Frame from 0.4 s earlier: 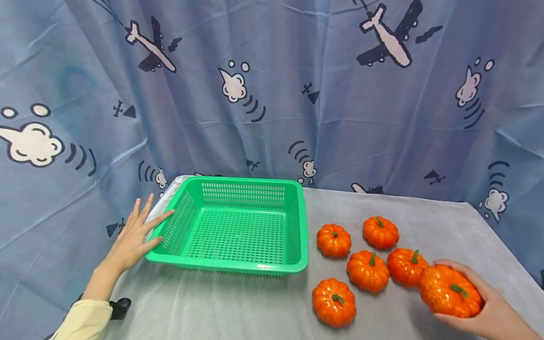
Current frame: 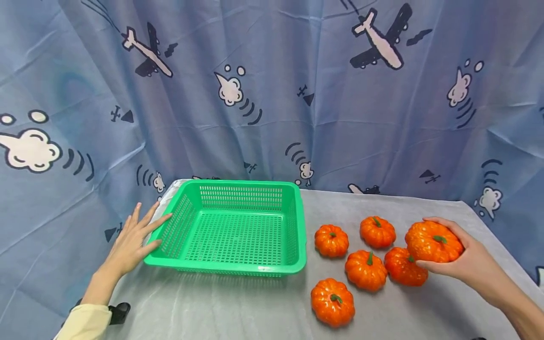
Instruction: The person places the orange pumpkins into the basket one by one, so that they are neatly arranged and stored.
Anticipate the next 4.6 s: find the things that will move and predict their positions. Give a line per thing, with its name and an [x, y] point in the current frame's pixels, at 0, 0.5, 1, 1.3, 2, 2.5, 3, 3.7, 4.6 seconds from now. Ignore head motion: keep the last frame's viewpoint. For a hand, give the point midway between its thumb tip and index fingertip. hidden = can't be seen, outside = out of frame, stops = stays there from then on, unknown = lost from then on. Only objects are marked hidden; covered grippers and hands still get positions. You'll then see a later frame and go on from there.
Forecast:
small orange pumpkin: [434, 243] [392, 217] [388, 219] [388, 220] [383, 219] [358, 185] [315, 168] [269, 160] [211, 182]
right hand: [427, 236] [391, 212] [385, 213] [384, 213] [380, 211] [356, 184] [316, 170] [271, 161] [215, 182]

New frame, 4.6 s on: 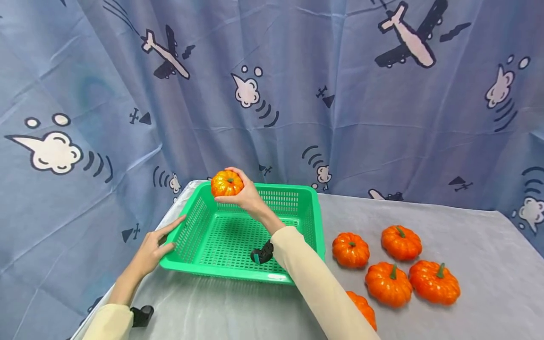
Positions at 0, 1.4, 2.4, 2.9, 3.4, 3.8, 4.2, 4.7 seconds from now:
small orange pumpkin: [227, 185] [222, 219] stops
right hand: [231, 185] [234, 219] [237, 222] [237, 214] [305, 221] [416, 246] [495, 272] [486, 290]

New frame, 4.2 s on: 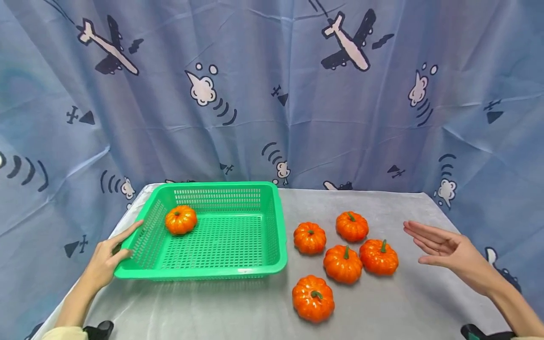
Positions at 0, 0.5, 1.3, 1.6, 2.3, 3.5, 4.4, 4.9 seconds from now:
small orange pumpkin: [378, 258] [378, 258] [378, 258] [376, 256] [376, 256] hidden [293, 180] [259, 167]
right hand: [420, 239] [416, 255] [384, 252] [378, 253] [378, 253] unknown

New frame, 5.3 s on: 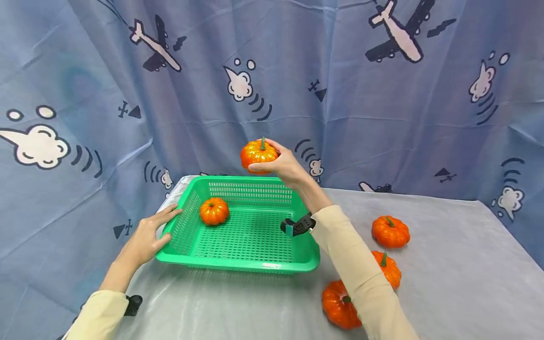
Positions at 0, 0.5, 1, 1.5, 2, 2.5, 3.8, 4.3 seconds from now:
small orange pumpkin: [259, 157] [230, 169] [210, 195] [202, 221] [200, 238] [199, 244] [203, 246] [203, 246]
right hand: [263, 154] [234, 166] [216, 193] [210, 221] [208, 240] [208, 246] [216, 196] [268, 182]

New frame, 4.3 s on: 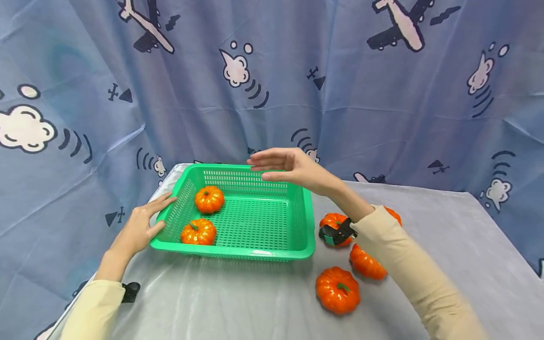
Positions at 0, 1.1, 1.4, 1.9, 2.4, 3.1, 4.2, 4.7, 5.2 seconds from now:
small orange pumpkin: [389, 218] [389, 218] [389, 218] [389, 218] [389, 218] [389, 205] [349, 164] [313, 155] [283, 145]
right hand: [266, 170] [439, 207] [456, 223] [425, 219] [402, 214] [392, 204] [351, 162] [315, 153] [286, 142]

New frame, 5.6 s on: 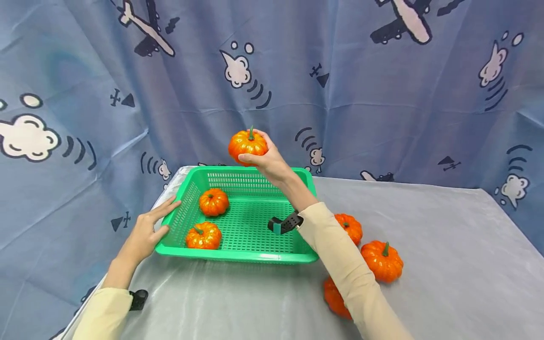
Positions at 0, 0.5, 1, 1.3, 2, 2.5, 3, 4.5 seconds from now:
small orange pumpkin: [248, 147] [236, 171] [239, 184] [241, 194] [244, 205] stops
right hand: [254, 144] [242, 166] [246, 182] [248, 191] [249, 202] [250, 202] [253, 184] [435, 260]

